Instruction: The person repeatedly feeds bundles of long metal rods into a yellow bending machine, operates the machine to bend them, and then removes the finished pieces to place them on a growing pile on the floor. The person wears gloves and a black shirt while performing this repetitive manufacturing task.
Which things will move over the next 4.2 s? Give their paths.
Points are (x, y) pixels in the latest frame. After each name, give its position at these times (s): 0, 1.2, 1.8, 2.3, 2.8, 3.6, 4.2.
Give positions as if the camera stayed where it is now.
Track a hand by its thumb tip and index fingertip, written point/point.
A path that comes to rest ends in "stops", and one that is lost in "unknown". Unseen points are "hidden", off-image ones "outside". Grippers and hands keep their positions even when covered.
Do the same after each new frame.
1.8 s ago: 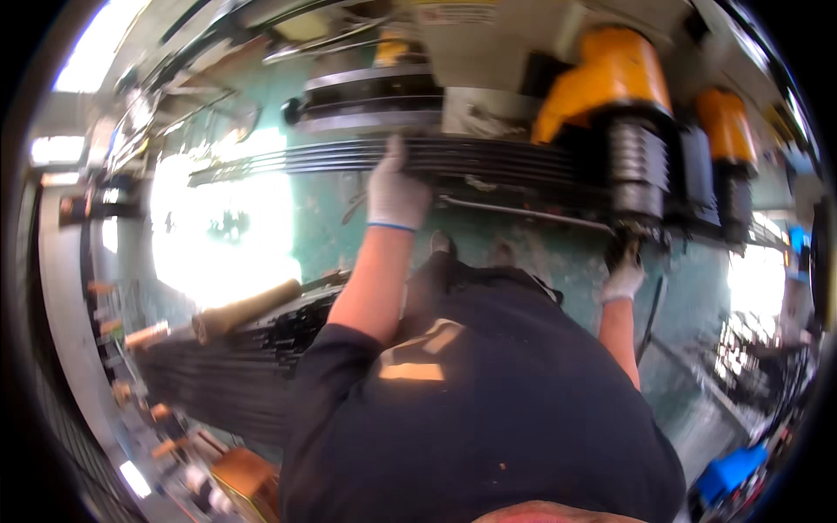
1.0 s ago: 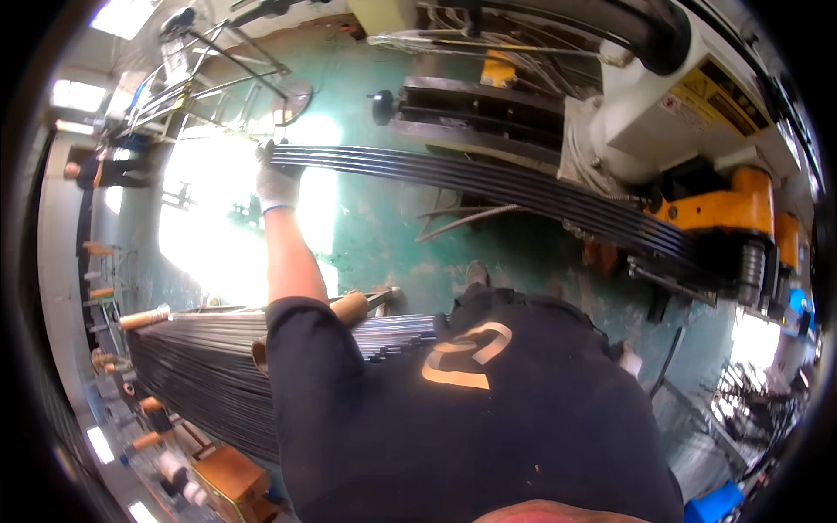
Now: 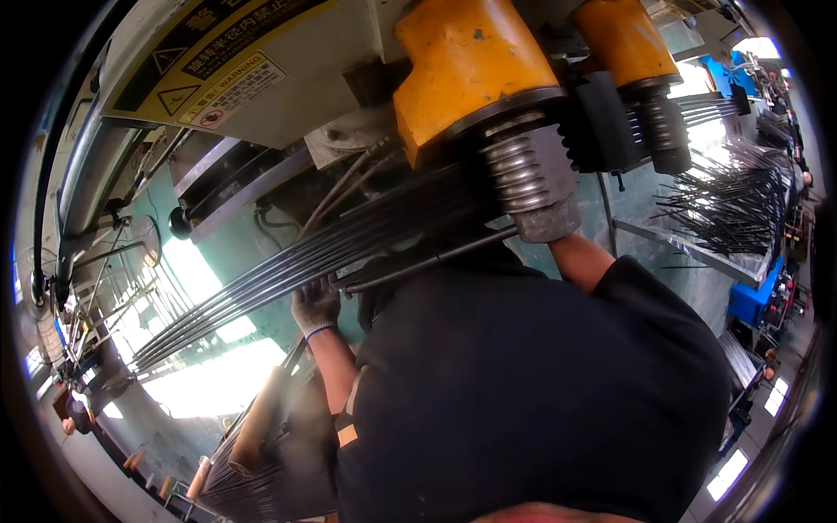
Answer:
bundle of black metal rods: (451, 199) (583, 172) (583, 172) (583, 172) (609, 164) (616, 157) (603, 138)
left hand: (287, 286)/(303, 270) (363, 269)/(366, 266) (370, 277)/(373, 269) (165, 384)/(147, 346) unknown
right hand: (516, 200)/(517, 204) (746, 450)/(766, 444) unknown

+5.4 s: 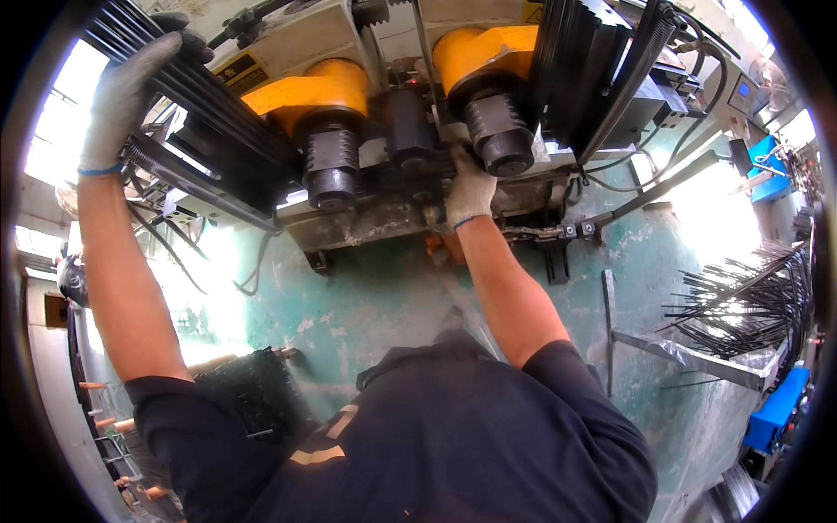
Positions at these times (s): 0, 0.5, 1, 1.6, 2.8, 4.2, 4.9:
bundle of black metal rods: (425, 177) (449, 178) (671, 389) (773, 364) hidden hidden hidden
left hand: (170, 38)/(191, 34) (120, 97)/(145, 58) (297, 340)/(304, 320) (646, 390)/(645, 380) (371, 489)/(367, 484) (262, 495)/(259, 491) (254, 486)/(252, 481)
right hand: (456, 149)/(460, 139) (463, 164)/(465, 154) (674, 361)/(675, 359) (784, 354)/(788, 355) (319, 409)/(316, 379) (203, 441)/(208, 435) (207, 440)/(205, 425)

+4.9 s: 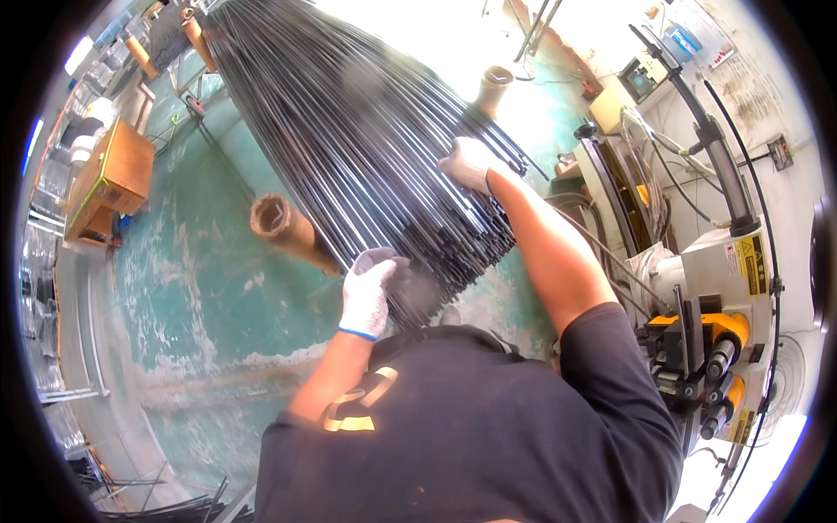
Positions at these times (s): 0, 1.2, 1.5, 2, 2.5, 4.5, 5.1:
bundle of black metal rods: (392, 124) (611, 374) (668, 372) (685, 350) (683, 357) (679, 341) (664, 304)
left hand: (390, 264)/(389, 253) (587, 206)/(586, 208) (677, 295)/(676, 292) (665, 193)/(666, 201) (673, 221)/(668, 231) (639, 156)/(644, 167) (572, 63)/(573, 64)
right hand: (442, 170)/(457, 165) (626, 477)/(629, 478) (667, 421)/(669, 415) (684, 428)/(686, 418) (691, 406)/(690, 401) (615, 412)/(615, 411) (589, 389)/(584, 389)

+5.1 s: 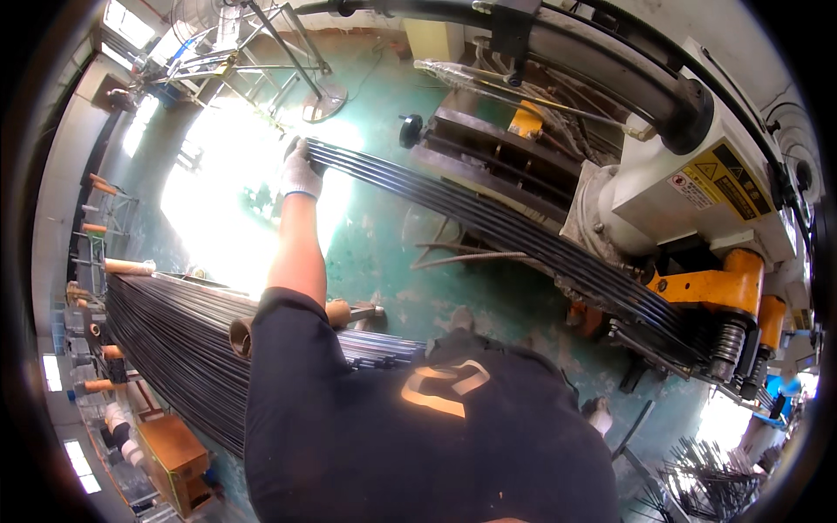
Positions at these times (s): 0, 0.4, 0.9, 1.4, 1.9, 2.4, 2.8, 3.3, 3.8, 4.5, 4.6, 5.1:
bundle of black metal rods: (628, 294) (626, 300) (650, 317) (617, 341) (616, 319) (677, 319) (691, 331) (731, 368) (737, 382) (742, 384) (742, 380) (744, 377)
left hand: (299, 141)/(304, 136) (316, 138)/(321, 132) (284, 141)/(306, 135) (446, 262)/(458, 262) (509, 263)/(518, 267) (531, 250)/(548, 242) (531, 238)/(551, 220) (682, 155)/(681, 146) unknown
right hand: (603, 397)/(597, 400) (607, 389)/(601, 392) (599, 387)/(593, 389) (612, 375)/(610, 376) (618, 380)/(613, 382) (647, 392)/(647, 388) (691, 376)/(696, 366) (705, 369)/(721, 358) (728, 343)/(733, 338) (739, 353)/(740, 344) stops

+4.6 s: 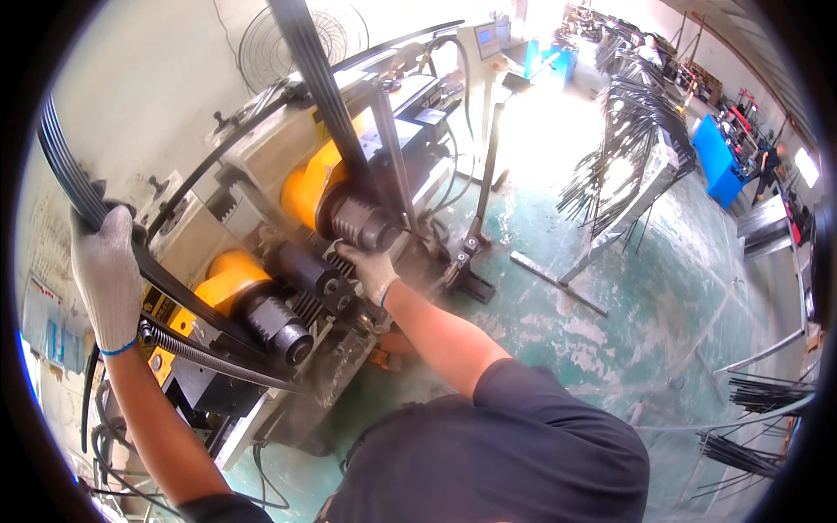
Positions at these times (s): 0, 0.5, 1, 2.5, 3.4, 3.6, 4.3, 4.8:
bundle of black metal rods: (333, 275) (331, 270) (333, 283) (340, 281) (644, 229) (679, 201) hidden hidden
left hand: (117, 210)/(114, 197) (117, 210)/(113, 196) (118, 205)/(121, 205) (99, 261)/(110, 268) (444, 393)/(444, 378) (543, 329)/(545, 321) (583, 314)/(575, 313) (544, 509)/(534, 509)
right hand: (343, 247)/(345, 234) (343, 247)/(344, 240) (344, 246)/(343, 239) (350, 272)/(340, 257) (630, 213)/(630, 216) (680, 173)/(683, 172) (636, 169)/(638, 163) (509, 398)/(496, 388)

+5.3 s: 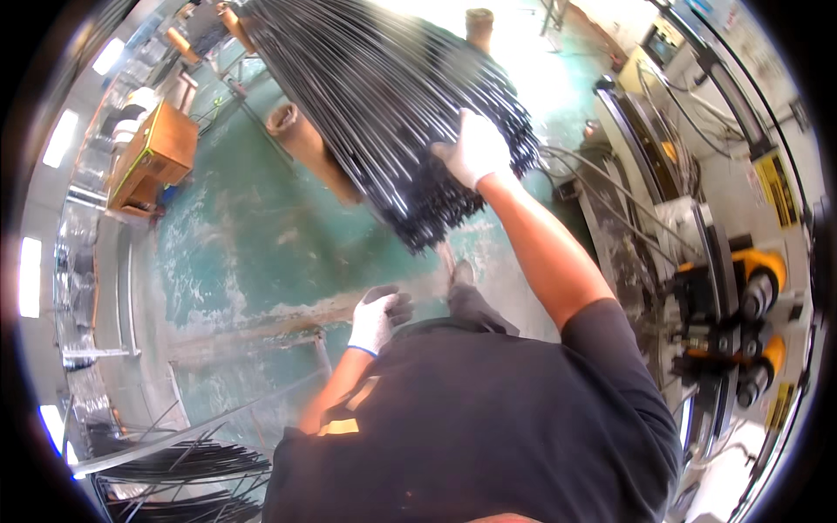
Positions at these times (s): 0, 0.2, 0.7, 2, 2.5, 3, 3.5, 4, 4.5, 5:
bundle of black metal rods: hidden (380, 61) (382, 62) (453, 171) (615, 268) (708, 278) (722, 262) (722, 306) (715, 317) (716, 317)
left hand: (392, 297)/(393, 289) (370, 253)/(369, 244) (373, 195)/(375, 189) (439, 123)/(446, 125) (575, 84)/(576, 88) (676, 107)/(682, 113) (685, 88)/(690, 100) (687, 142)/(692, 152) (673, 133)/(681, 147) (684, 136)/(689, 149)
right hand: (440, 148)/(468, 121) (416, 108)/(440, 89) (416, 97)/(420, 98) (563, 359)/(573, 360) (656, 442)/(656, 443) (704, 384)/(704, 378) (716, 371)/(719, 371) (725, 375)/(729, 372) (725, 371)/(719, 363) (725, 368)/(721, 368)

